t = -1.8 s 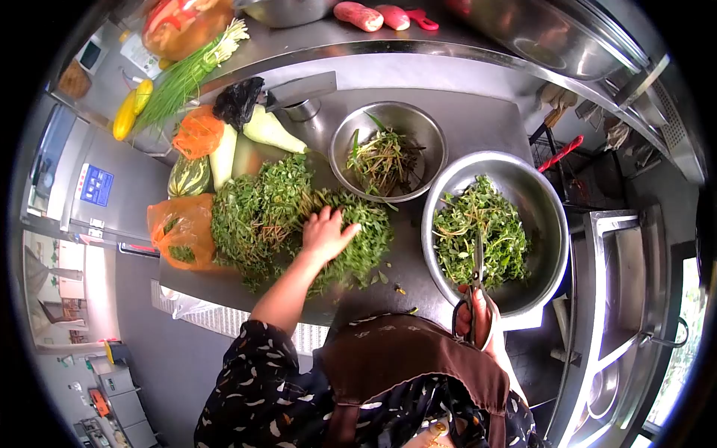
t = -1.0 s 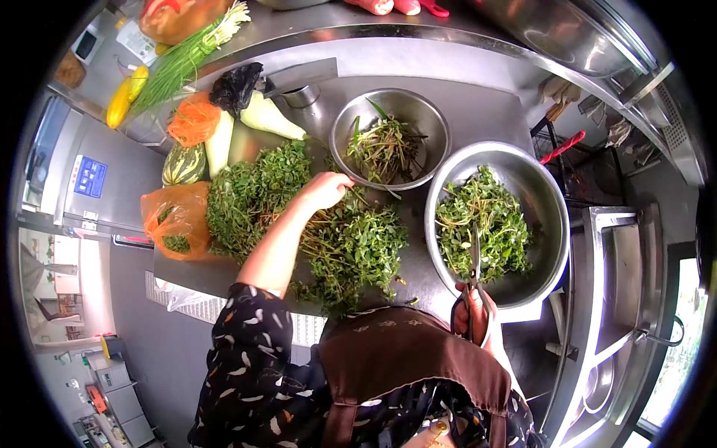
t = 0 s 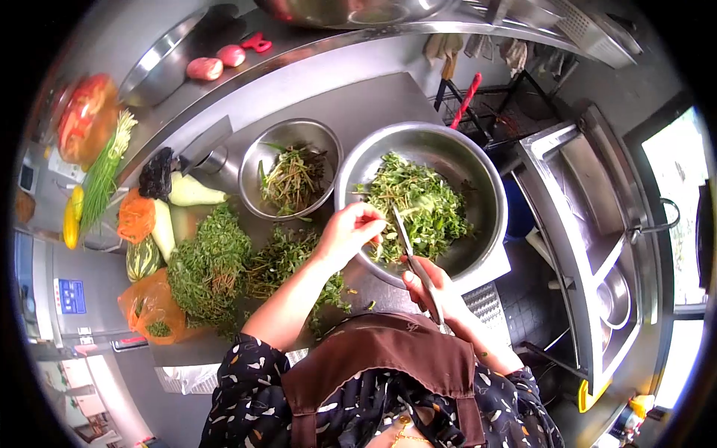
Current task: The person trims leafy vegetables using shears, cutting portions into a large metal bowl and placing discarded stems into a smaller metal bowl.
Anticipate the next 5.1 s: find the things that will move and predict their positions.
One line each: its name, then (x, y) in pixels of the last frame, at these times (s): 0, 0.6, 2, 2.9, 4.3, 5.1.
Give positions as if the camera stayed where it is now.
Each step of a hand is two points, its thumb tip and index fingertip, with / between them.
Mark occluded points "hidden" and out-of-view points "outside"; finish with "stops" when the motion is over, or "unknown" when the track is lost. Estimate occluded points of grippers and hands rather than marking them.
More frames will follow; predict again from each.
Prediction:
metal shears: (414, 263) (416, 275) (383, 287) (379, 280) (451, 270) (446, 265)
bunch of leafy greens: (283, 271) (283, 271) (283, 271) (279, 227) (414, 198) (440, 203)
left hand: (378, 223)/(379, 219) (268, 252)/(271, 236) (263, 279)/(276, 247) (255, 255)/(258, 275) (410, 219)/(405, 225) (419, 225)/(412, 199)
right hand: (401, 274)/(400, 263) (418, 281)/(402, 281) (379, 307)/(375, 297) (379, 307)/(376, 292) (446, 289)/(446, 262) (430, 295)/(434, 254)

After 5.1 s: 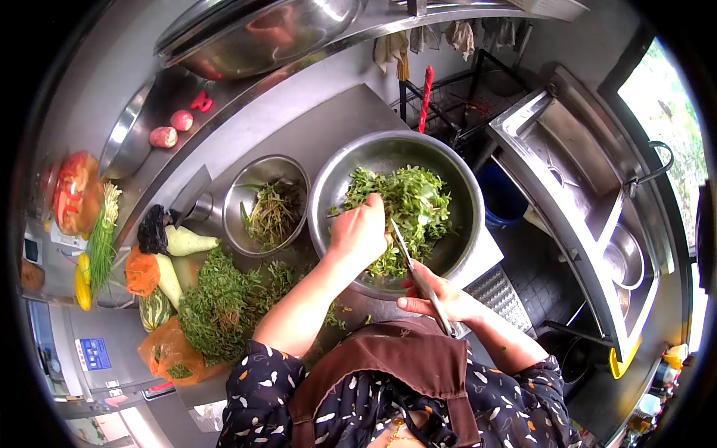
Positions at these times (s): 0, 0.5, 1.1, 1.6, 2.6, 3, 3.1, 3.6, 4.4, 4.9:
metal shears: (414, 272) (405, 266) (406, 274) (423, 264) (424, 261) (447, 261) (446, 262) (431, 262) (402, 261) (399, 258)
bunch of leafy greens: (403, 211) (392, 216) (384, 233) (329, 234) hidden hidden hidden hidden hidden hidden
left hand: (383, 237)/(371, 214) (377, 248)/(376, 240) (371, 261)/(368, 249) (334, 224)/(345, 226) (383, 270)/(394, 219) (395, 230)/(394, 205) (370, 221)/(372, 209) (360, 226)/(361, 220) (369, 219)/(368, 230) (362, 231)/(355, 233)
right hand: (398, 305)/(404, 263) (405, 266)/(394, 279) (400, 272)/(395, 283) (427, 256)/(408, 268) (433, 263)/(408, 269) (454, 263)/(431, 266) (453, 263)/(430, 265) (436, 268)/(415, 270) (412, 258)/(386, 272) (407, 257)/(387, 271)

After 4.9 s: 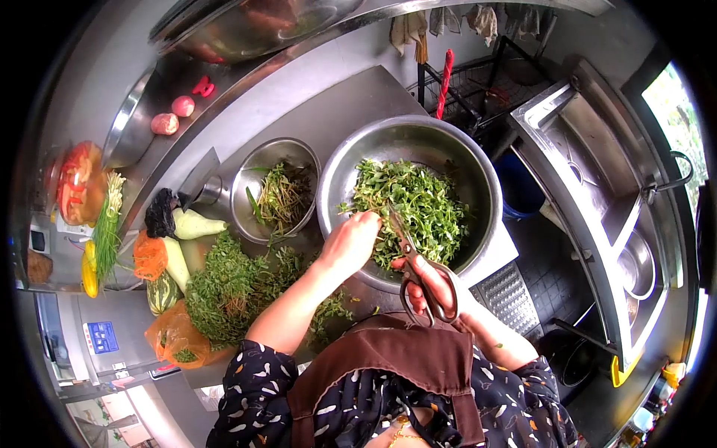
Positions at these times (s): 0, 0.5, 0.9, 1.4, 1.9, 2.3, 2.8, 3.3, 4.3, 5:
metal shears: (410, 255) (423, 258) (414, 259) (423, 255) (410, 255) (406, 256) (419, 247) (410, 259) (415, 261) (442, 248)
thin green stalks: (380, 217) (371, 212) (374, 200) (375, 197) (359, 199) (378, 194) (356, 190) (372, 212) (382, 207) hidden
left hand: (372, 223)/(365, 225) (368, 213)/(363, 210) (362, 204)/(359, 201) (360, 197)/(357, 195) (351, 200)/(348, 200) (365, 192)/(357, 186) (353, 188)/(351, 195) (365, 200)/(369, 197) (381, 215)/(378, 218) (343, 211)/(336, 202)
right hand: (418, 256)/(397, 268) (434, 255)/(406, 265) (424, 258)/(400, 270) (431, 256)/(407, 267) (418, 255)/(396, 267) (412, 256)/(391, 266) (422, 252)/(401, 260) (411, 267)/(396, 272) (404, 271)/(401, 262) (447, 248)/(428, 253)

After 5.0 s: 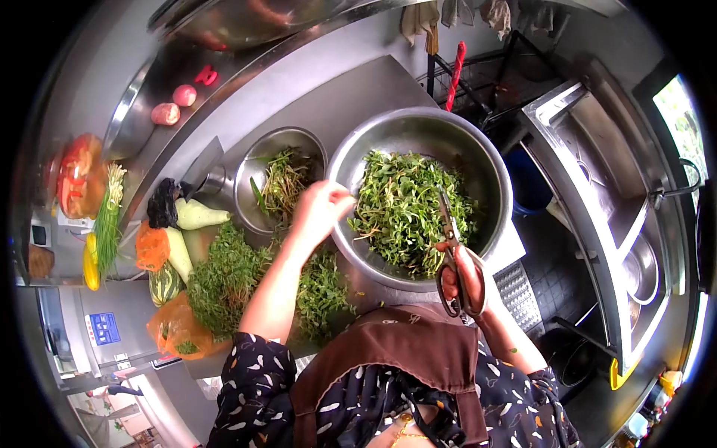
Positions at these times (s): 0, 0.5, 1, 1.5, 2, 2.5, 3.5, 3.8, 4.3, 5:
metal shears: (451, 246) (449, 247) (434, 252) (483, 226) (502, 233) (503, 239) (397, 268) (394, 275) (389, 279) (391, 284)
handful of cut greens: hidden hidden hidden (424, 225) (433, 173) (426, 181) hidden hidden hidden hidden
thin leafy sprig: hidden hidden hidden hidden hidden hidden hidden hidden (263, 292) (363, 219)
left hand: (350, 204)/(343, 194) (364, 195)/(365, 194) (377, 204)/(379, 176) (421, 258)/(446, 231) (412, 170)/(414, 147) (367, 179)/(363, 149) (307, 302)/(282, 279) (266, 286)/(258, 270) (240, 293)/(241, 288) (333, 232)/(332, 230)
right hand: (457, 247)/(437, 250) (454, 255)/(436, 255) (439, 259)/(418, 258) (495, 234)/(463, 227) (511, 241)/(482, 231) (513, 249)/(480, 238) (405, 279)/(389, 270) (399, 288)/(384, 276) (392, 297)/(381, 281) (386, 303)/(383, 287)

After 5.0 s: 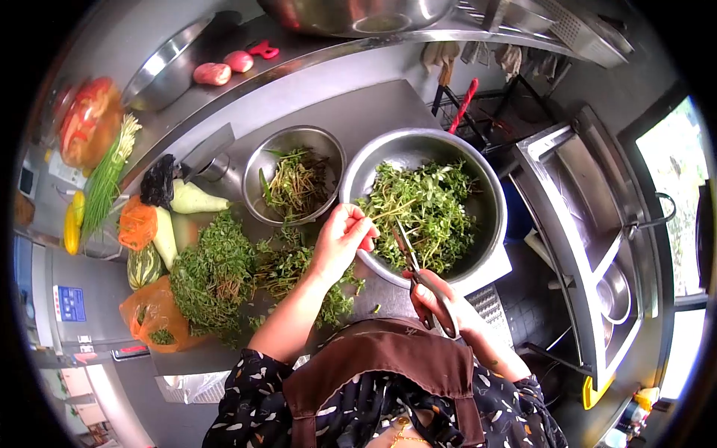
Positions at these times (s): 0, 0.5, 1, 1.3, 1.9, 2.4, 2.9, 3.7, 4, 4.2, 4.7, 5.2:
metal shears: (416, 272) (432, 260) (420, 268) (407, 273) (397, 280) (422, 271) (416, 279) (426, 272) (429, 264) (427, 264) (433, 261) (443, 252)
thin leafy sprig: (394, 212) (356, 192) hidden hidden hidden hidden hidden hidden hidden hidden hidden hidden
branched leafy sprig: hidden hidden (299, 277) (295, 278) (283, 245) (376, 220) (377, 204) (398, 204) (395, 204) (398, 207) (393, 209) (377, 210)
left hand: (365, 220)/(363, 219) (341, 199)/(333, 193) (274, 277)/(273, 273) (277, 284)/(273, 279) (232, 253)/(238, 246) (335, 223)/(330, 220) (341, 217)/(335, 216) (381, 219)/(375, 216) (375, 221)/(372, 216) (376, 228)/(373, 222) (368, 224)/(367, 221) (363, 224)/(367, 225)
right hand: (414, 287)/(404, 277) (430, 269)/(420, 271) (420, 277)/(408, 279) (408, 282)/(400, 282) (404, 312)/(387, 291) (428, 296)/(409, 280) (419, 288)/(404, 286) (422, 280)/(413, 280) (429, 274)/(417, 273) (429, 272)/(415, 270) (440, 271)/(419, 271) (449, 256)/(429, 261)

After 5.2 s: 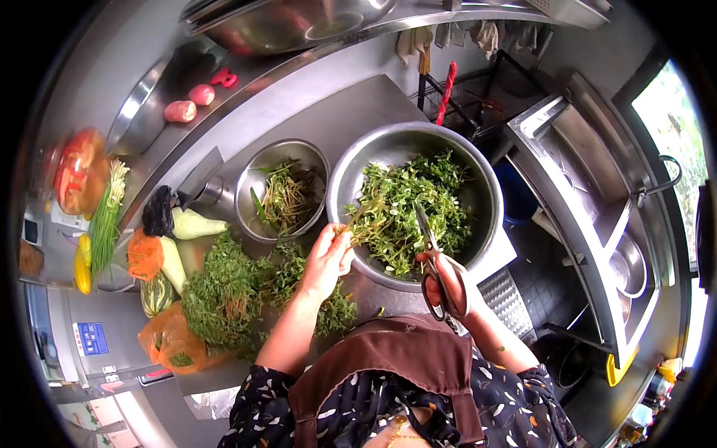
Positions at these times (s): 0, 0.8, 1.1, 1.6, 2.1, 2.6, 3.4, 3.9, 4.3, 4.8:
metal shears: (431, 252) (442, 251) (438, 254) (445, 260) (408, 266) (404, 266) (388, 280) (414, 277) (438, 259) (421, 264)
yellow-stemmed leafy sprig: hidden hidden hidden hidden hidden (281, 274) (349, 240) (378, 224) hidden hidden
left hand: (345, 234)/(349, 234) (367, 245)/(365, 238) (402, 224)/(399, 224) (289, 251)/(289, 248) (328, 288)/(325, 280) (276, 268)/(274, 263) (314, 260)/(315, 256) (358, 235)/(358, 231) (317, 231)/(315, 218) (276, 293)/(270, 270)
right hand: (437, 256)/(418, 263) (450, 254)/(427, 256) (446, 264)/(424, 262) (452, 266)/(429, 264) (413, 276)/(399, 272) (408, 276)/(394, 273) (388, 303)/(383, 287) (414, 287)/(405, 284) (439, 260)/(425, 264) (428, 270)/(411, 268)

